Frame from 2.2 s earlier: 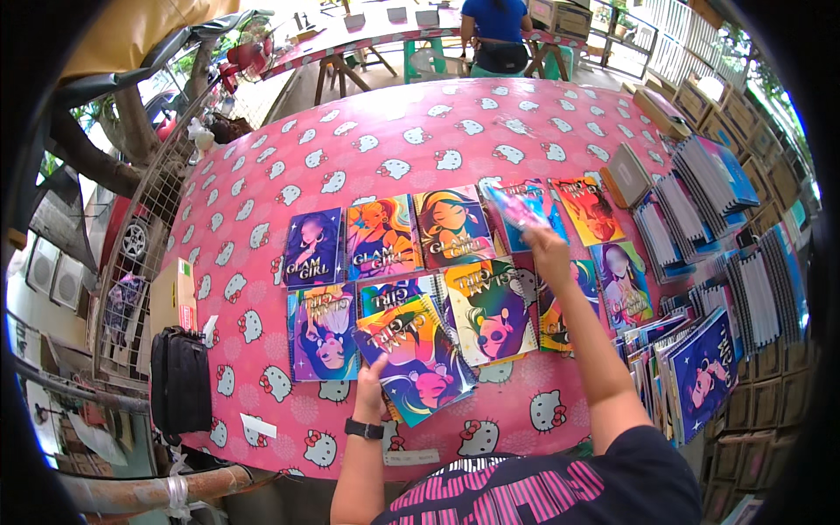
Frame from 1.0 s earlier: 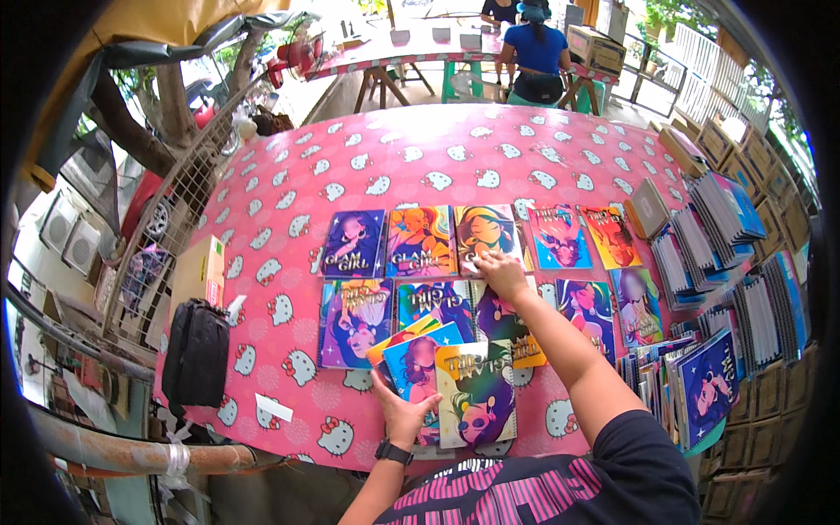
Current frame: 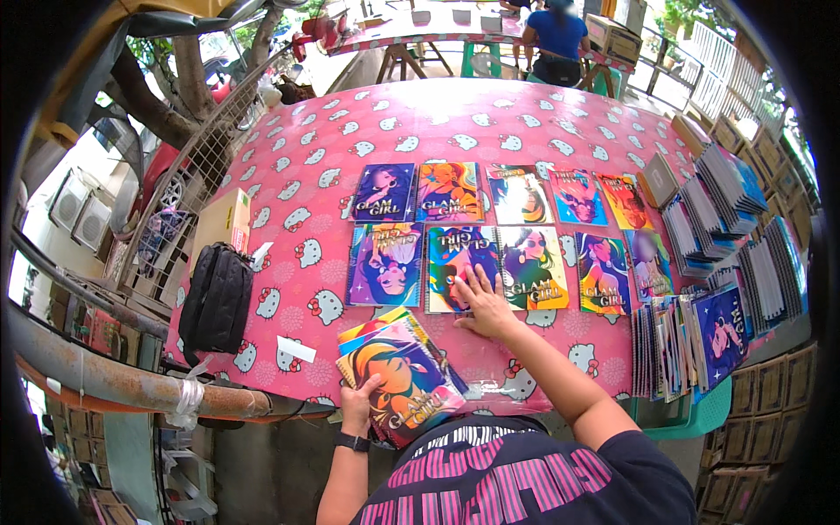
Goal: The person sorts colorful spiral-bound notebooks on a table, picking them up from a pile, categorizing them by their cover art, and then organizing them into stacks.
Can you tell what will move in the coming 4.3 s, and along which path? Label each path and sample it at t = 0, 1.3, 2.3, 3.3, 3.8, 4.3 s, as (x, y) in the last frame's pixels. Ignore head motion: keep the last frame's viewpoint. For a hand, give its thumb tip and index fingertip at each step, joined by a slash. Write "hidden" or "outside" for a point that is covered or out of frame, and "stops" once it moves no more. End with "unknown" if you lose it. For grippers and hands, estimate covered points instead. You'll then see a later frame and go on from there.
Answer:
bunch of spiral notebooks: (398, 374) (367, 374) (363, 379) (419, 334) (433, 333) (446, 341)
orange blonde-girl notebook: (449, 192) (390, 377) hidden hidden hidden hidden
violet and light blue notebook: (386, 264) (388, 261) (378, 361) hidden hidden hidden
navy Glam Girl notebook: (383, 193) (383, 193) (369, 208) (424, 356) hidden hidden
left hand: (378, 376)/(374, 366) (341, 375)/(344, 373) (348, 389)/(335, 373) (404, 374)/(374, 329) (424, 371)/(406, 335) (437, 374)/(428, 351)
right hand: (456, 313)/(459, 280) (399, 305)/(393, 283) (393, 216)/(389, 214) (452, 354)/(465, 274) (452, 359)/(475, 295) (472, 372)/(496, 311)

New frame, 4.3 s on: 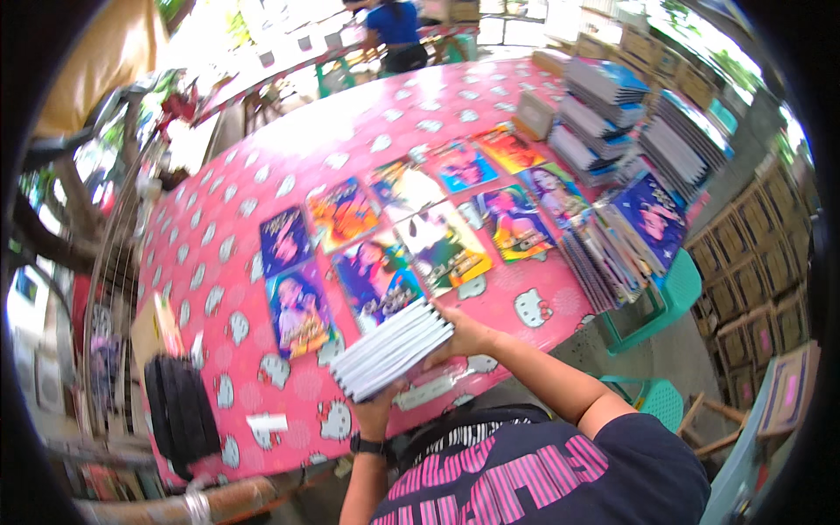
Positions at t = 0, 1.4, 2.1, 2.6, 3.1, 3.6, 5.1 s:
bunch of spiral notebooks: (392, 350) (712, 88) (697, 111) stops
purple and lime notebook: (556, 192) (556, 192) (556, 192) (556, 192) (556, 192) (564, 191) (427, 285)
red and yellow notebook: (509, 148) (509, 148) (509, 148) (509, 148) (509, 148) (509, 148) (457, 250)
left hand: (401, 384)/(382, 368) (699, 86)/(694, 91) (678, 82)/(666, 102) (659, 67)/(652, 71) (485, 157)/(491, 160) (461, 240)/(462, 236) (434, 279)/(413, 274)
right hand: (430, 368)/(425, 302) (739, 105)/(742, 106) (733, 127)/(726, 124) (731, 119)/(721, 121) (654, 259)/(639, 242) (545, 198)/(545, 200) (502, 240)/(505, 225)

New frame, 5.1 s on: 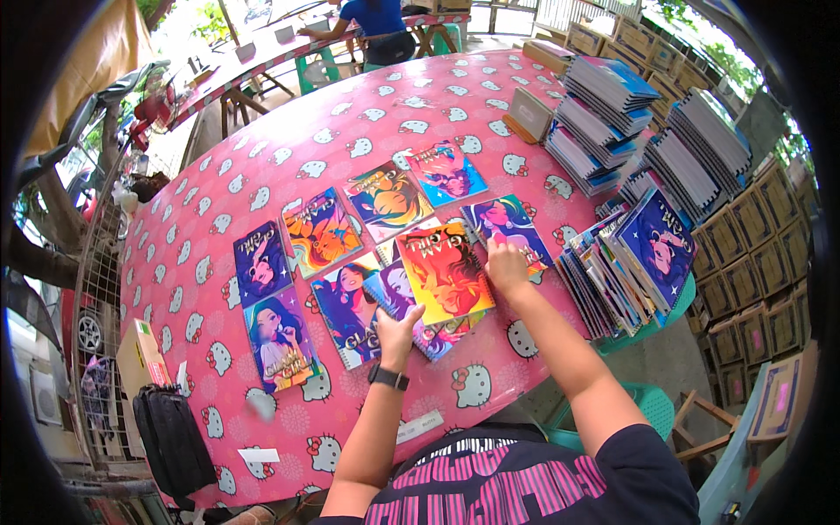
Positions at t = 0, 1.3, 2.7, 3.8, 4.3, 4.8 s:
purple and lime notebook: (413, 315) (363, 324) (292, 445) (295, 438) stops
red and yellow notebook: (445, 270) (419, 270) (312, 383) (298, 385) (306, 379) (306, 374)
pink and cyan notebook: (446, 173) (427, 332) (373, 415) hidden hidden hidden
yellow sunglasses-girl notebook: hidden (448, 258) (358, 444) hidden hidden hidden
teal and orange notebook: (387, 201) (387, 201) (374, 202) (341, 447) (347, 442) (358, 433)
blue and green portrait notebook: (349, 308) (349, 308) (349, 308) (345, 408) (372, 388) hidden
orange blonde-girl notebook: (322, 231) (322, 231) (322, 231) (322, 231) (320, 231) (395, 365)
left hand: (420, 308)/(398, 299) (397, 333)/(370, 325) (329, 452)/(312, 446) (306, 451)/(315, 437) (348, 442)/(300, 450) (338, 440)/(299, 448)
right hand: (493, 258)/(496, 242) (460, 320)/(468, 291) (393, 202)/(395, 194) (380, 411)/(370, 410) (330, 228)/(334, 224) (396, 357)/(406, 313)

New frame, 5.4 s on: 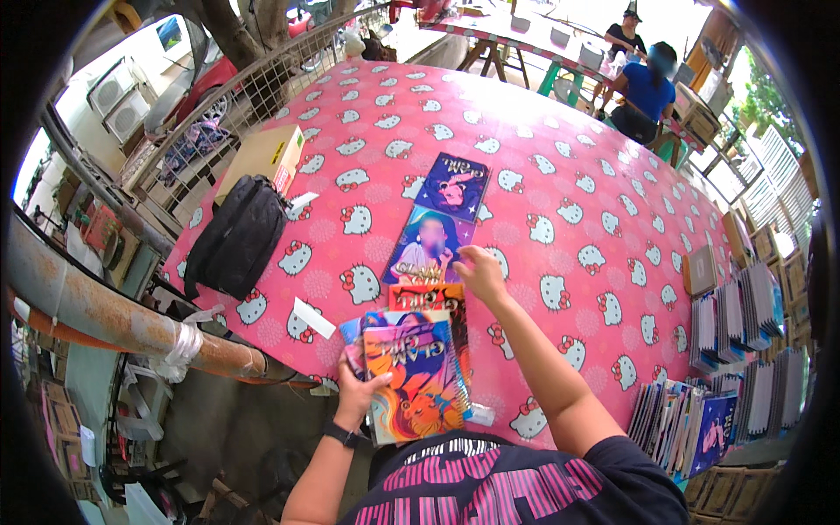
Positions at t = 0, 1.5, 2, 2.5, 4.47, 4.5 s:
purple and lime notebook: (354, 335) (312, 363) (394, 323) hidden hidden hidden
red and yellow notebook: (433, 302) hidden (469, 283) hidden hidden hidden
orange blonde-girl notebook: (413, 378) (397, 427) hidden hidden hidden hidden
violet and light blue notebook: (429, 248) (348, 380) hidden hidden hidden hidden
navy Glam Girl notebook: (453, 186) (400, 334) (460, 386) (518, 343) (759, 417) (756, 414)
left hand: (389, 374)/(361, 347) (326, 385)/(330, 373) (421, 388)/(395, 333) (478, 351)/(462, 294) (726, 355)/(724, 349) (723, 346)/(722, 347)
right hand: (453, 264)/(461, 253) (442, 351)/(442, 340) (479, 356)/(474, 330) (532, 356)/(558, 292) (743, 437)/(744, 398) (743, 434)/(746, 396)

